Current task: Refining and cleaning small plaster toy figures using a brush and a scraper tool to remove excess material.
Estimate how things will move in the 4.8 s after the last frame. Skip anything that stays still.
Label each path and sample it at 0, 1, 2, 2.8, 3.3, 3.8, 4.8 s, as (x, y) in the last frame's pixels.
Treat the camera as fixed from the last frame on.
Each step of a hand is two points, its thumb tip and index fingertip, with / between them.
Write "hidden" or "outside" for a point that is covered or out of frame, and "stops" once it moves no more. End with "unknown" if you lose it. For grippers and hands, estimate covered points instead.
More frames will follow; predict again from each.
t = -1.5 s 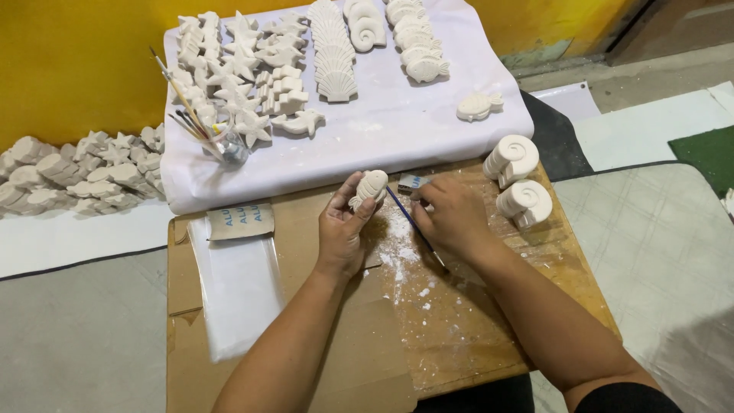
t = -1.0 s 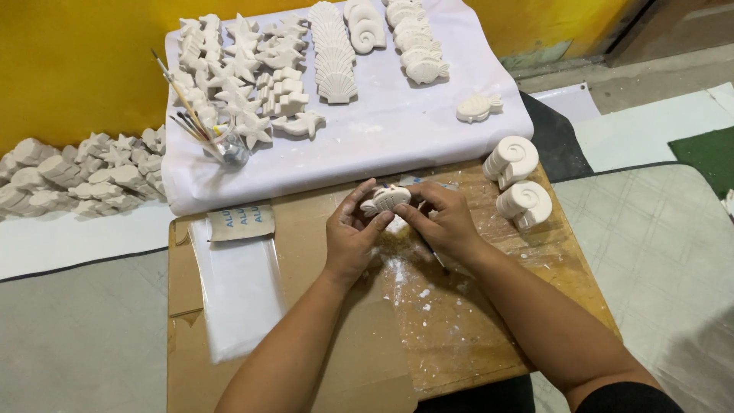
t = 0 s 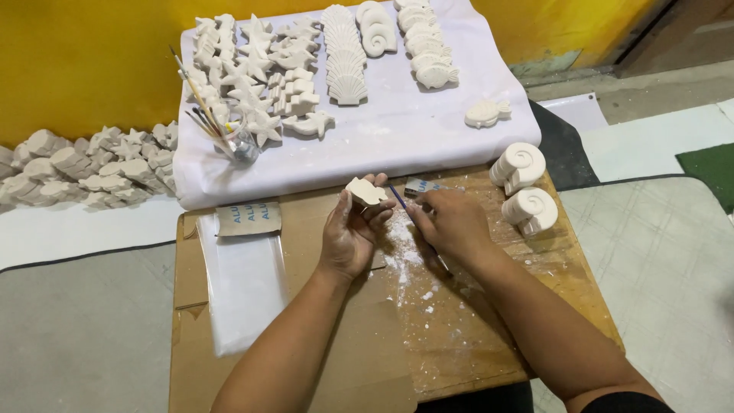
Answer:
blue-handled paintbrush: (419, 228) (448, 176) (446, 207) (461, 201) (457, 206) (456, 213) (468, 209)
left hand: (344, 193)/(371, 177) (357, 203)/(361, 173) (360, 202)/(363, 174) (366, 210)/(374, 181) stops
right hand: (412, 209)/(419, 202) (432, 183)/(432, 177) (419, 198)/(415, 208) (436, 191)/(428, 198) (430, 198)/(422, 207) (428, 203)/(418, 214) (442, 199)/(432, 214)

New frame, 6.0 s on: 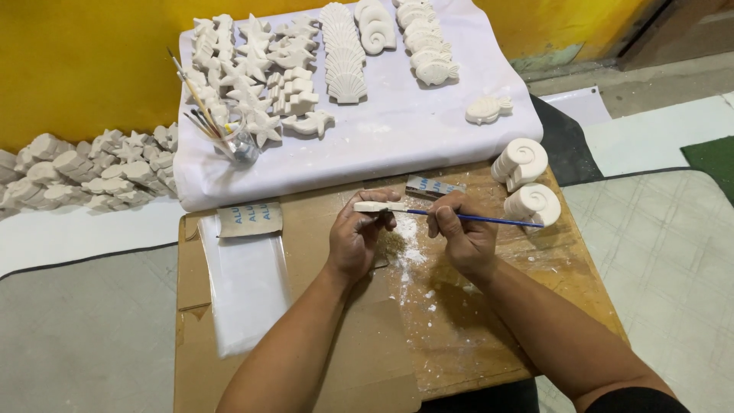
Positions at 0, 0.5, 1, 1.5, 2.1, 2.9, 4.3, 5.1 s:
blue-handled paintbrush: (466, 217) (465, 224) (464, 224) (464, 223) (466, 221) (467, 229) (457, 236) (462, 231)
right hand: (442, 207)/(427, 218) (439, 214)/(428, 224) (439, 214)/(426, 224) (439, 214)/(427, 224) (443, 209)/(431, 219) (438, 217)/(428, 232) (428, 227)/(419, 232) (436, 221)/(426, 230)

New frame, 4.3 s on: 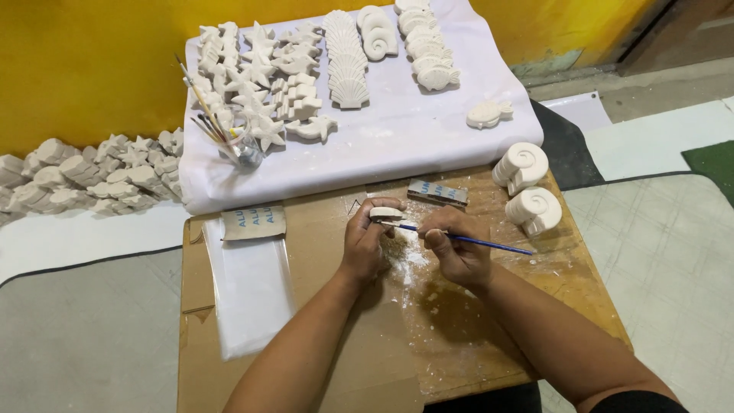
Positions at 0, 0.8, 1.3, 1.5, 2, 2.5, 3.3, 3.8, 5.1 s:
blue-handled paintbrush: (458, 237) (463, 233) (477, 227) (484, 212) (475, 225) (479, 231) (476, 242) (472, 238) (465, 236)
left hand: (387, 224)/(397, 205) (386, 225)/(397, 207) (388, 224)/(397, 206) (391, 222)/(392, 202) (399, 215)/(395, 202) stops
right hand: (429, 229)/(421, 234) (438, 223)/(427, 232) (452, 216)/(438, 230) (469, 199)/(450, 210) (454, 211)/(438, 218) (456, 219)/(440, 226) (450, 233)/(436, 236) (446, 230)/(433, 234) (440, 227)/(430, 237)

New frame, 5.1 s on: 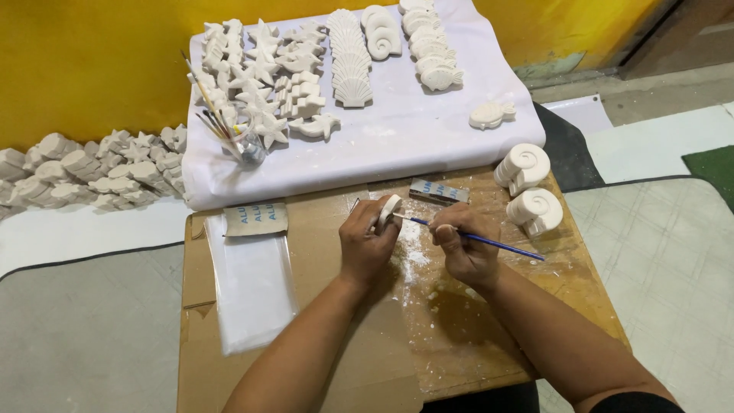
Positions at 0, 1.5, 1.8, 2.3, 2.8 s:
blue-handled paintbrush: (468, 235) (447, 213) (448, 211) (459, 203) (451, 209)
left hand: (400, 211)/(393, 198) (374, 197)/(401, 191) stops
right hand: (442, 226)/(433, 236) (423, 212)/(417, 221) (425, 204)/(416, 204) (441, 196)/(428, 194) (431, 206)/(420, 205)

